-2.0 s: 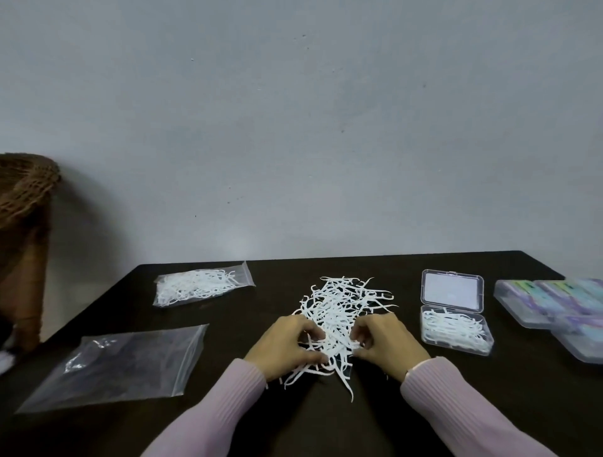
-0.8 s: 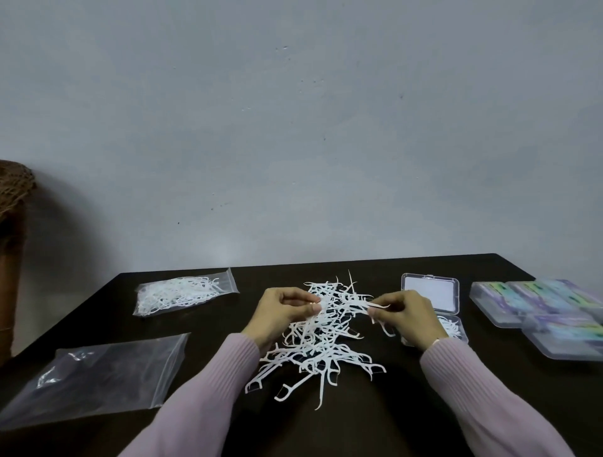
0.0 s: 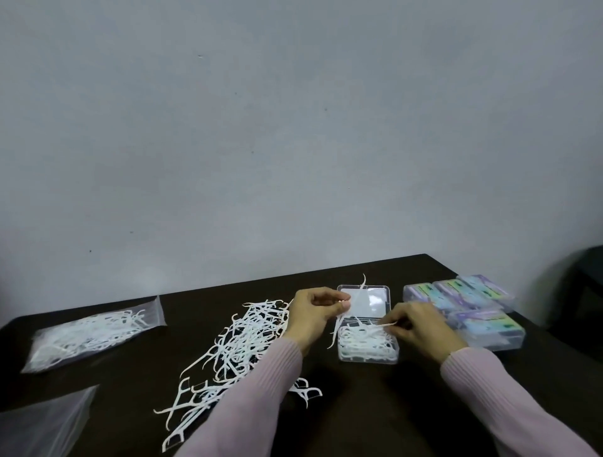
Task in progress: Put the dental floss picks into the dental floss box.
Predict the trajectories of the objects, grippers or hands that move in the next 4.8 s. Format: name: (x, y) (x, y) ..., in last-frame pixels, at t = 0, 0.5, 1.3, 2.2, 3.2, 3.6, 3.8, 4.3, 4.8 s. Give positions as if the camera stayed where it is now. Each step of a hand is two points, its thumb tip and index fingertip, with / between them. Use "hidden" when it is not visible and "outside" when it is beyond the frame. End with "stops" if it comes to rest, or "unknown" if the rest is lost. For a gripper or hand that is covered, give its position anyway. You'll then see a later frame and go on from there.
small bunch of white floss picks: (363, 327) (363, 328) (380, 327) (370, 334) stops
left hand: (349, 306)/(349, 298) (353, 304)/(353, 296) (378, 324)/(380, 317) (352, 332)/(356, 312) (371, 329)/(359, 307) (370, 339)/(359, 313) (365, 338)/(360, 315) (359, 335)/(350, 315) (348, 329)/(358, 317)
right hand: (383, 327)/(374, 316) (382, 322)/(372, 302) (390, 322)/(392, 318) (390, 334)/(386, 326) (385, 319)/(386, 310) (392, 310)/(387, 305) (392, 322)/(391, 313) (394, 334)/(395, 325) (380, 338)/(385, 330)

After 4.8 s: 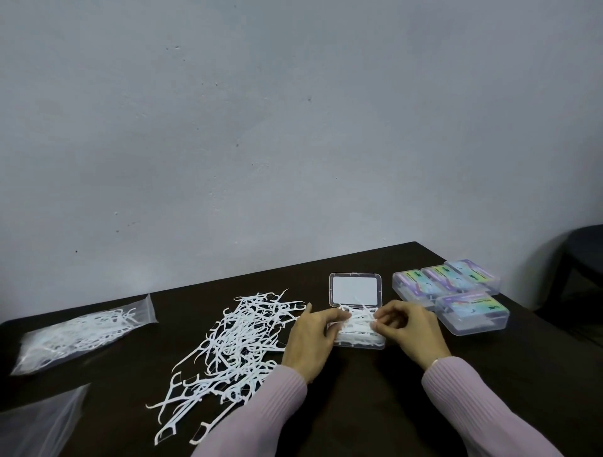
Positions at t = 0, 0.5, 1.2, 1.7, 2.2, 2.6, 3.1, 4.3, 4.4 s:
left hand: (338, 318)/(347, 306) (343, 319)/(352, 312) (338, 318)/(340, 292) (342, 313)/(340, 290) (350, 324)/(347, 299) (338, 319)/(334, 296) (338, 320)/(333, 300) (345, 320)/(344, 304) (345, 320)/(344, 305)
right hand: (369, 325)/(373, 317) (363, 308)/(368, 306) (359, 296)/(358, 292) (363, 304)/(362, 295) (364, 317)/(375, 287) (381, 309)/(383, 297) (381, 321)/(381, 315) (385, 302)/(391, 290) (382, 302)/(391, 294)

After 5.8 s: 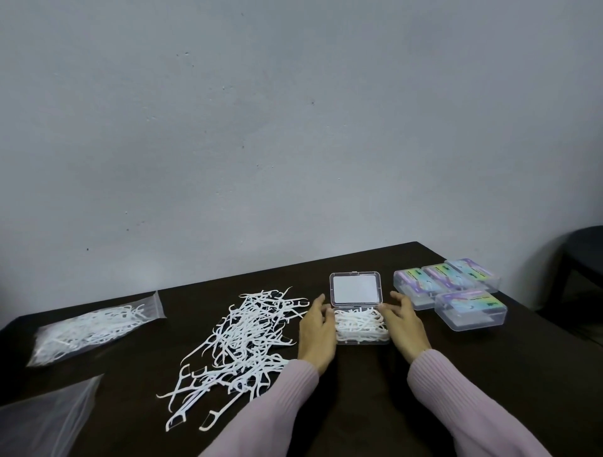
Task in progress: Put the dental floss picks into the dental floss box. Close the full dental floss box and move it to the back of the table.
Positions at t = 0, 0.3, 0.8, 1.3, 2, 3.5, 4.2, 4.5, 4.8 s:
left hand: (330, 304)/(323, 289) (331, 302)/(340, 298) (337, 315)/(332, 302) (338, 317)/(329, 301) (338, 313)/(332, 307) (352, 325)/(351, 297) (348, 326)/(325, 294) (357, 322)/(326, 293) (339, 319)/(325, 295)
right hand: (379, 303)/(387, 290) (382, 289)/(376, 292) (374, 311)/(376, 298) (374, 311)/(376, 295) (369, 314)/(377, 306) (364, 320)/(371, 299) (360, 314)/(369, 294) (362, 308)/(370, 294) (360, 315)/(369, 295)

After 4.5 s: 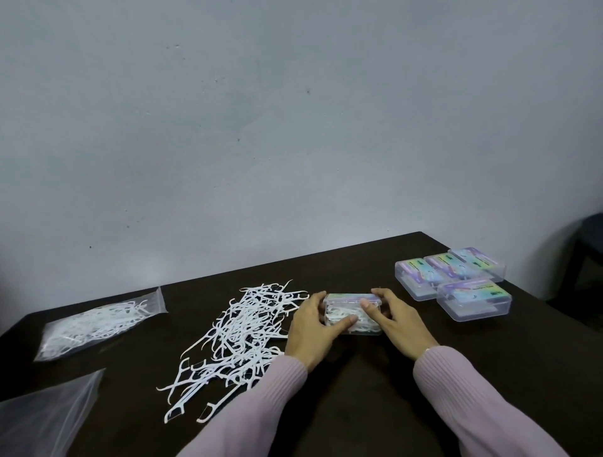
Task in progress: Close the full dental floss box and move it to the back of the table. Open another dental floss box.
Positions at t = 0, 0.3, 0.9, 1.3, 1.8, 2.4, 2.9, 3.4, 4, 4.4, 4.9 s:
clear plastic floss box with colorful label: (352, 313) (351, 313) (354, 311) (350, 304) (321, 262) (316, 252) (320, 253) stops
clear plastic floss box with colorful label: (419, 278) (419, 278) (419, 278) (419, 278) (419, 278) (419, 278) (419, 278) (397, 280) (356, 293) (343, 287) (338, 283)
left hand: (356, 314)/(325, 285) (338, 311)/(324, 288) (342, 313)/(338, 285) (335, 309)/(327, 283) (308, 270)/(300, 256) (304, 260)/(302, 247) (331, 257)/(320, 237) (358, 287)/(355, 264) (337, 300)/(342, 273) (325, 296)/(325, 269) (330, 300)/(330, 284)
right hand: (360, 300)/(369, 285) (358, 306)/(368, 286) (361, 312)/(377, 285) (359, 309)/(369, 287) (329, 264)/(338, 252) (323, 254)/(330, 241) (350, 266)/(349, 248) (365, 295)/(366, 265) (349, 310)/(353, 274) (336, 299)/(348, 263) (327, 293)/(345, 253)

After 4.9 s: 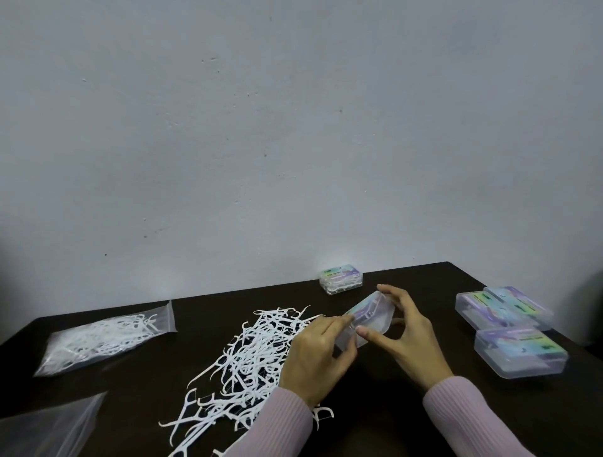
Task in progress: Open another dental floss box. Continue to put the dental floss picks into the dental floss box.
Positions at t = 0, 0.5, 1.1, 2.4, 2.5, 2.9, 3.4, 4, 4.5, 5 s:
clear plastic floss box with colorful label: (366, 319) (364, 320) (365, 325) (367, 336) stops
pile of white floss picks: (258, 363) (258, 363) (258, 363) (258, 363) (272, 359) (272, 357) (264, 361) (257, 361) stops
small bunch of white floss picks: hidden hidden hidden hidden hidden hidden hidden (255, 377) (282, 343) (359, 306)
left hand: (358, 340)/(357, 319) (350, 335)/(350, 317) (302, 312)/(307, 279) outside/(218, 355) outside/(219, 358) (252, 409)/(236, 336) (235, 411)/(233, 365) (233, 374)/(241, 359) (238, 353)/(241, 337) (305, 313)/(308, 305)
right hand: (354, 331)/(375, 286) (352, 326)/(372, 302) (364, 337)/(376, 286) (281, 408)/(280, 352) (279, 399)/(273, 361) (272, 387)/(262, 356) (259, 385)/(253, 354) (271, 365)/(269, 357) (319, 336)/(314, 330) (378, 311)/(377, 300)

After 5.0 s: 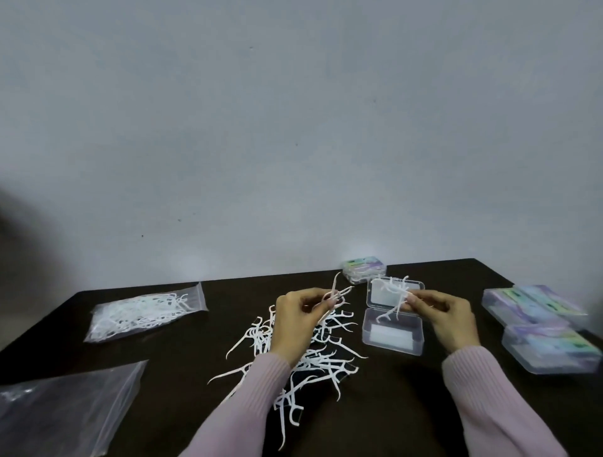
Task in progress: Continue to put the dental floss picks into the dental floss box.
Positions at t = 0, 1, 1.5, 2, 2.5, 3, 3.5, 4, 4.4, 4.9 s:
pile of white floss picks: (306, 358) (306, 358) (306, 358) (306, 358) (306, 358) (306, 358) (306, 358) (306, 358) (291, 347) (290, 342)
small bunch of white floss picks: (388, 294) (400, 318) (398, 330) (391, 331) (392, 336) (395, 333) (388, 336) (398, 337) stops
left hand: (335, 298)/(338, 290) (395, 312)/(397, 299) (389, 318)/(395, 293) (376, 321)/(380, 313) (383, 325)/(384, 316) (382, 325)/(385, 317) (368, 319)/(377, 307) (289, 372)/(293, 332) (291, 417)/(287, 345) (290, 376)/(277, 332)
right hand: (407, 301)/(406, 290) (415, 320)/(409, 303) (413, 318)/(408, 308) (410, 329)/(405, 323) (395, 315)/(402, 315) (403, 311)/(406, 308) (388, 316)/(388, 315) (318, 375)/(317, 325) (309, 369)/(306, 346) (312, 364)/(311, 326)

